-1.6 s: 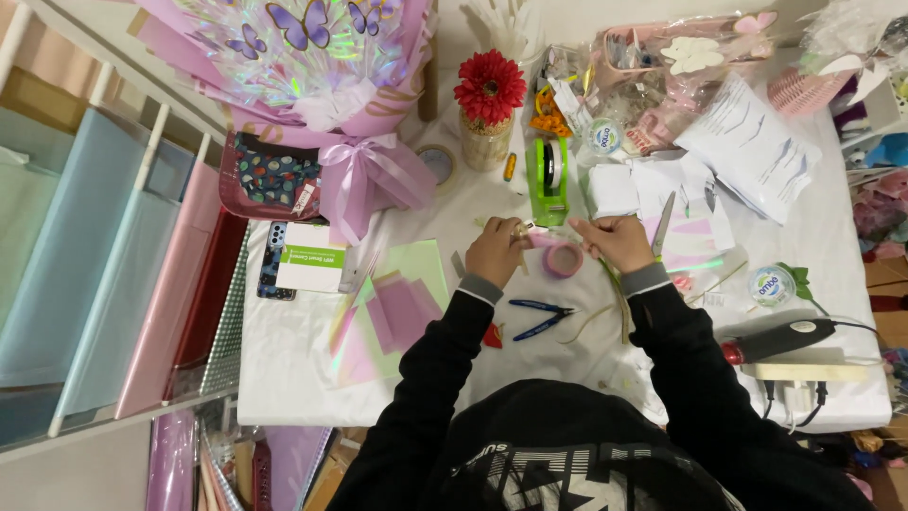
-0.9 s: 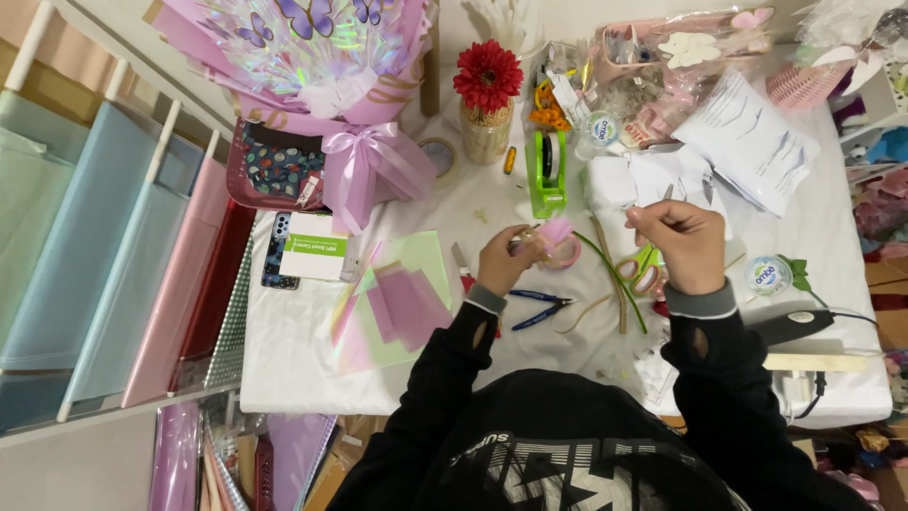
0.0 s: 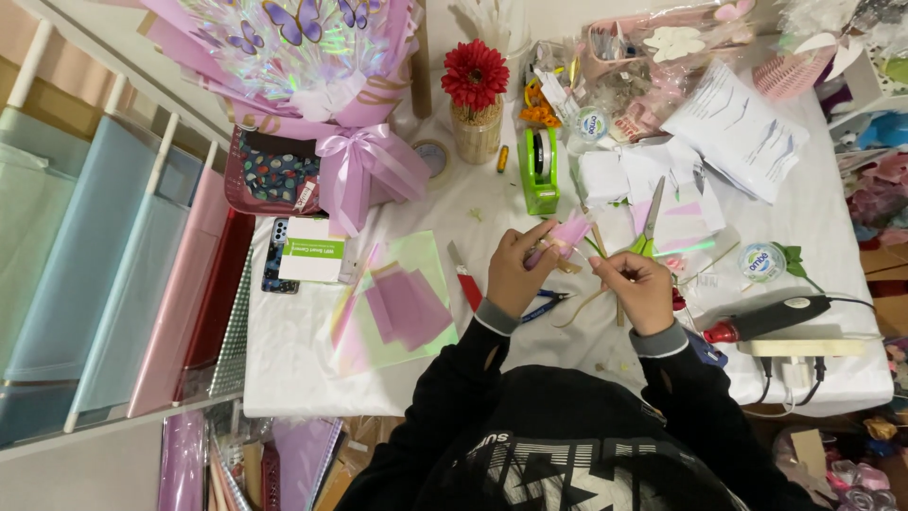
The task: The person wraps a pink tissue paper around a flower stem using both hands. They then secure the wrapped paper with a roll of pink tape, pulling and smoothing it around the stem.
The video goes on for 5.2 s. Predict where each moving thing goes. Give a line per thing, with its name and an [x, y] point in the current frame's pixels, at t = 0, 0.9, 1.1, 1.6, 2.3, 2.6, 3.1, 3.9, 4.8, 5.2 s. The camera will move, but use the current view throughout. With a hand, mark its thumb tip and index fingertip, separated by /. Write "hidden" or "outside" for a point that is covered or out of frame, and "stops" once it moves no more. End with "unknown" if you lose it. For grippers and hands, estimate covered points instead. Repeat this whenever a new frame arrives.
small pink paper-wrapped bouquet: [563, 238] [569, 262] [570, 260] [563, 256] [568, 273] [574, 275] [574, 274] [573, 298] [577, 295] [582, 301]
left hand: [556, 251]/[553, 219] [565, 271]/[549, 214] [564, 270]/[562, 239] [559, 265]/[539, 209] [573, 280]/[564, 220] [570, 283]/[572, 237] [569, 279]/[565, 224] [576, 304]/[572, 236] [574, 300]/[580, 243] [579, 307]/[579, 241]
right hand: [591, 258]/[597, 272] [593, 265]/[604, 273] [593, 272]/[608, 281] [607, 282]/[614, 292] [593, 268]/[602, 273] [582, 285]/[593, 290] [577, 300]/[586, 304] [604, 265]/[614, 268] [612, 267]/[617, 269] [595, 278]/[604, 281]

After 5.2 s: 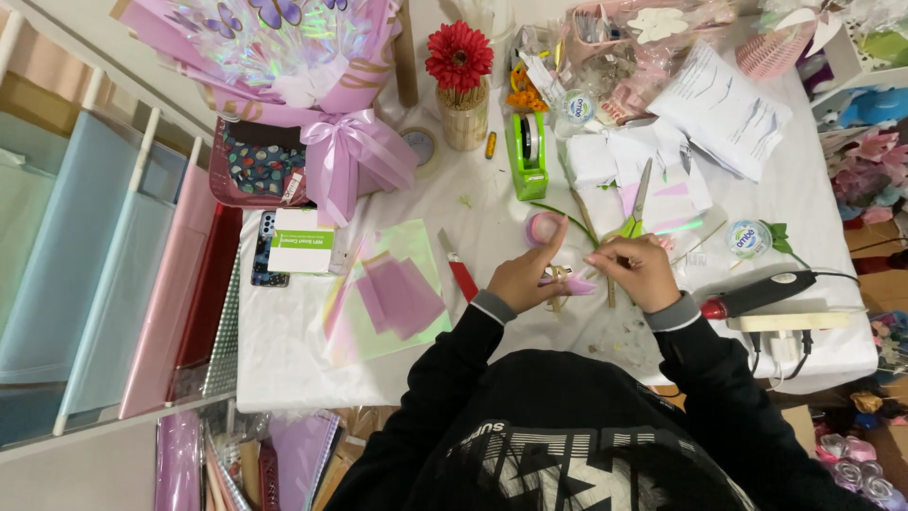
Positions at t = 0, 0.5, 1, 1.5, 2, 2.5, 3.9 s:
small pink paper-wrapped bouquet: [570, 282] [571, 266] [604, 265] [719, 328] [729, 337] [729, 334] [639, 266]
left hand: [568, 289]/[566, 223] [564, 273]/[571, 247] [595, 277]/[602, 246] [705, 334]/[723, 307] [707, 341]/[729, 318] [725, 335]/[715, 306] [634, 276]/[643, 266]
right hand: [583, 259]/[592, 261] [577, 288]/[582, 286] [612, 307]/[612, 301] [700, 364]/[701, 361] [718, 377]/[719, 369] [736, 354]/[743, 348] [722, 293]/[691, 257]

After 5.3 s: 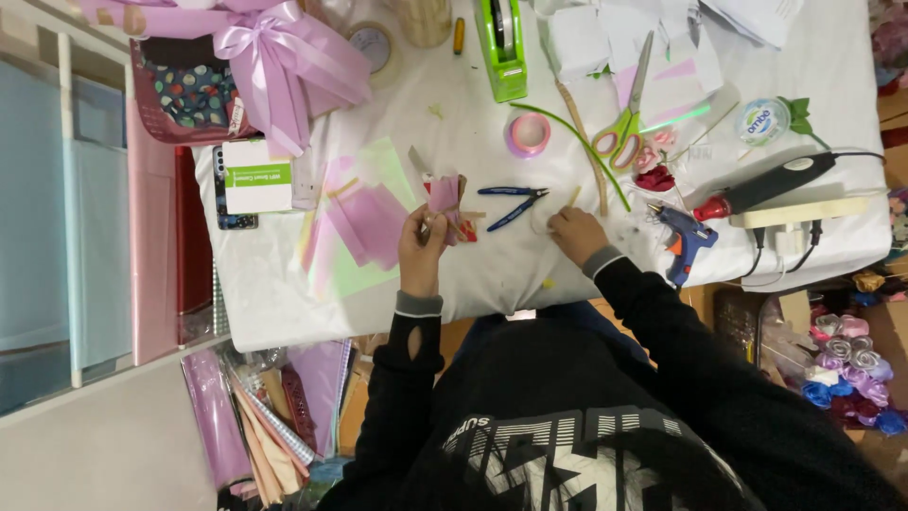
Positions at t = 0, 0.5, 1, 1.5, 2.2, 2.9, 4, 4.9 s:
small pink paper-wrapped bouquet: [444, 207] [486, 226] [539, 237] [582, 287] [600, 249] [682, 299] [653, 274] [632, 266]
beige ribbon strip: [573, 197] [524, 208] [543, 263] [559, 261] [616, 265] [669, 269] [647, 249] hidden
left hand: [441, 218]/[428, 205] [482, 238]/[465, 219] [518, 224]/[524, 220] [565, 268]/[572, 265] [598, 243]/[607, 239] [682, 288]/[690, 299] [648, 261]/[648, 243] [639, 248]/[625, 242]
right hand: [553, 233]/[552, 222] [541, 231]/[538, 224] [543, 252]/[545, 249] [607, 247]/[604, 251] [617, 265]/[595, 267] [685, 271]/[678, 272] [651, 254]/[657, 244] [637, 250]/[650, 217]

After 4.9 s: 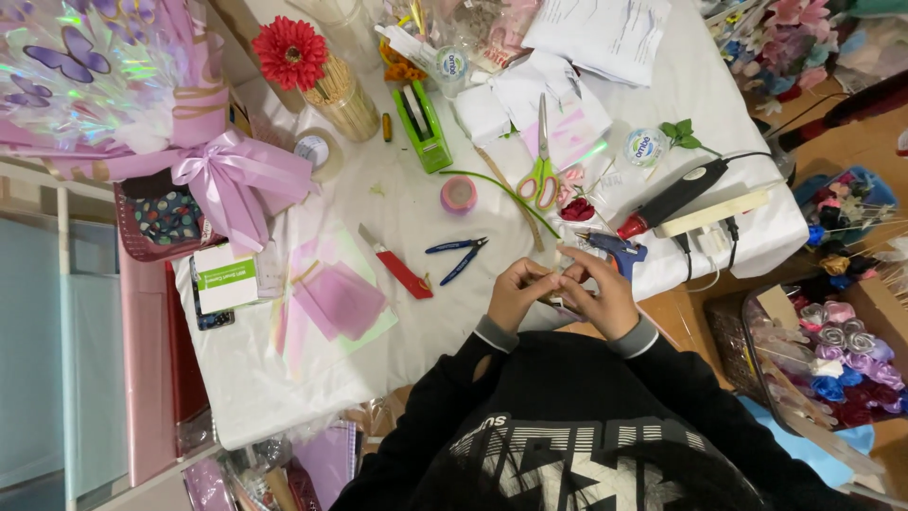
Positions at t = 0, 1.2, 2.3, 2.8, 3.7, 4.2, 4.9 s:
small pink paper-wrapped bouquet: [559, 294] [555, 283] [539, 272] [535, 275] [554, 277] [553, 257] [541, 270]
beige ribbon strip: hidden hidden [529, 248] hidden hidden [548, 255] [527, 270]
left hand: [561, 276]/[551, 273] [554, 271]/[551, 271] [519, 252]/[518, 257] [526, 254]/[521, 259] [540, 251]/[538, 257] [525, 238]/[525, 247] [516, 250]/[514, 257]
right hand: [559, 278]/[560, 247] [546, 295]/[555, 286] [553, 247]/[554, 245] [535, 258]/[524, 248] [549, 264]/[552, 256] [581, 253]/[578, 255] [561, 281]/[558, 281]

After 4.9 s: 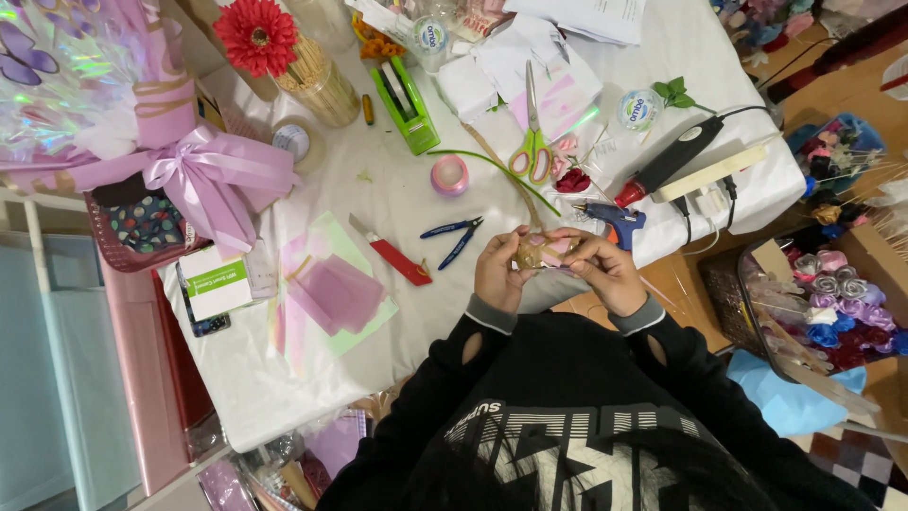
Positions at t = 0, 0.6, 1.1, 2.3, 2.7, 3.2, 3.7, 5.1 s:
small pink paper-wrapped bouquet: [545, 251] [555, 260] [544, 252] [347, 303] [371, 285] [383, 283] [388, 275] [449, 269]
beige ribbon strip: [531, 253] [550, 258] [536, 253] hidden hidden hidden hidden hidden
left hand: [516, 232]/[515, 240] [549, 242]/[544, 247] [562, 281]/[543, 235] [352, 305]/[331, 304] [369, 288]/[353, 285] [380, 287]/[365, 282] [382, 283]/[366, 273] [439, 293]/[417, 267]
right hand: [568, 261]/[564, 262] [571, 259]/[573, 257] [556, 239]/[561, 234] [432, 115]/[441, 118] [435, 107]/[439, 117] [453, 152]/[461, 168] [408, 185]/[425, 199] [462, 259]/[462, 254]

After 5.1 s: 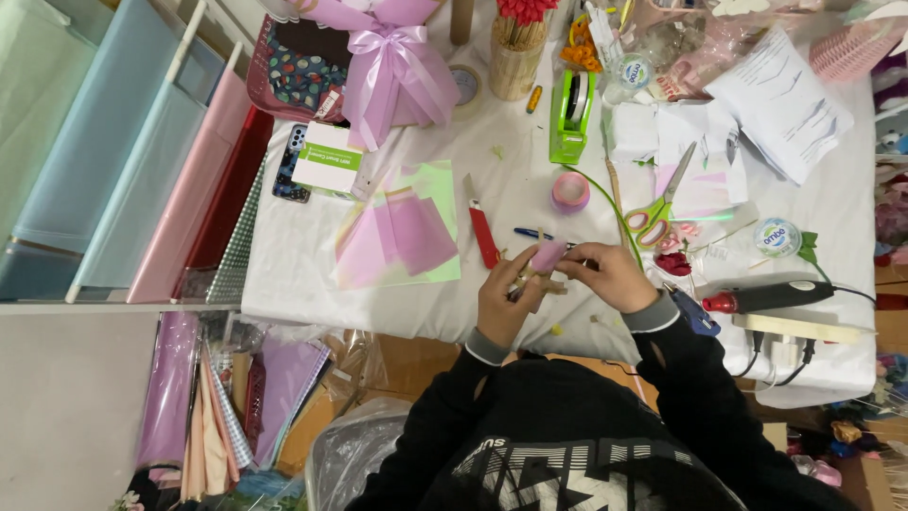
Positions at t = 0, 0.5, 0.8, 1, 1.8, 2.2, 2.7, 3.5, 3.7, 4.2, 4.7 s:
small pink paper-wrapped bouquet: [541, 267] [520, 271] [506, 295] [498, 303] [592, 303] [589, 300] [589, 300] [589, 300] [589, 300] [589, 300] hidden
pink tape roll: [570, 192] [570, 192] [570, 192] [570, 192] [570, 192] [570, 192] [592, 191] stops
small yellow lighter: [533, 99] [533, 99] [533, 99] [533, 99] [533, 99] [533, 99] [533, 99] [533, 99] [526, 118] [504, 176] [504, 191]
left hand: [536, 279]/[532, 246] [513, 280]/[509, 248] [500, 287]/[519, 265] [492, 302]/[511, 277] [565, 310]/[552, 269] [517, 299]/[513, 281] [521, 287]/[517, 274] [542, 198]/[539, 192] [539, 261]/[540, 264] [485, 193]/[466, 171] [485, 185]/[488, 177]
right hand: [560, 265]/[561, 261] [547, 276]/[547, 267] [521, 292]/[523, 293] [515, 306]/[531, 279] [587, 297]/[604, 296] [578, 233]/[616, 195] [573, 213]/[601, 180] [544, 145]/[546, 121] [539, 108]/[555, 95] [509, 184]/[495, 163] [508, 217]/[500, 195]

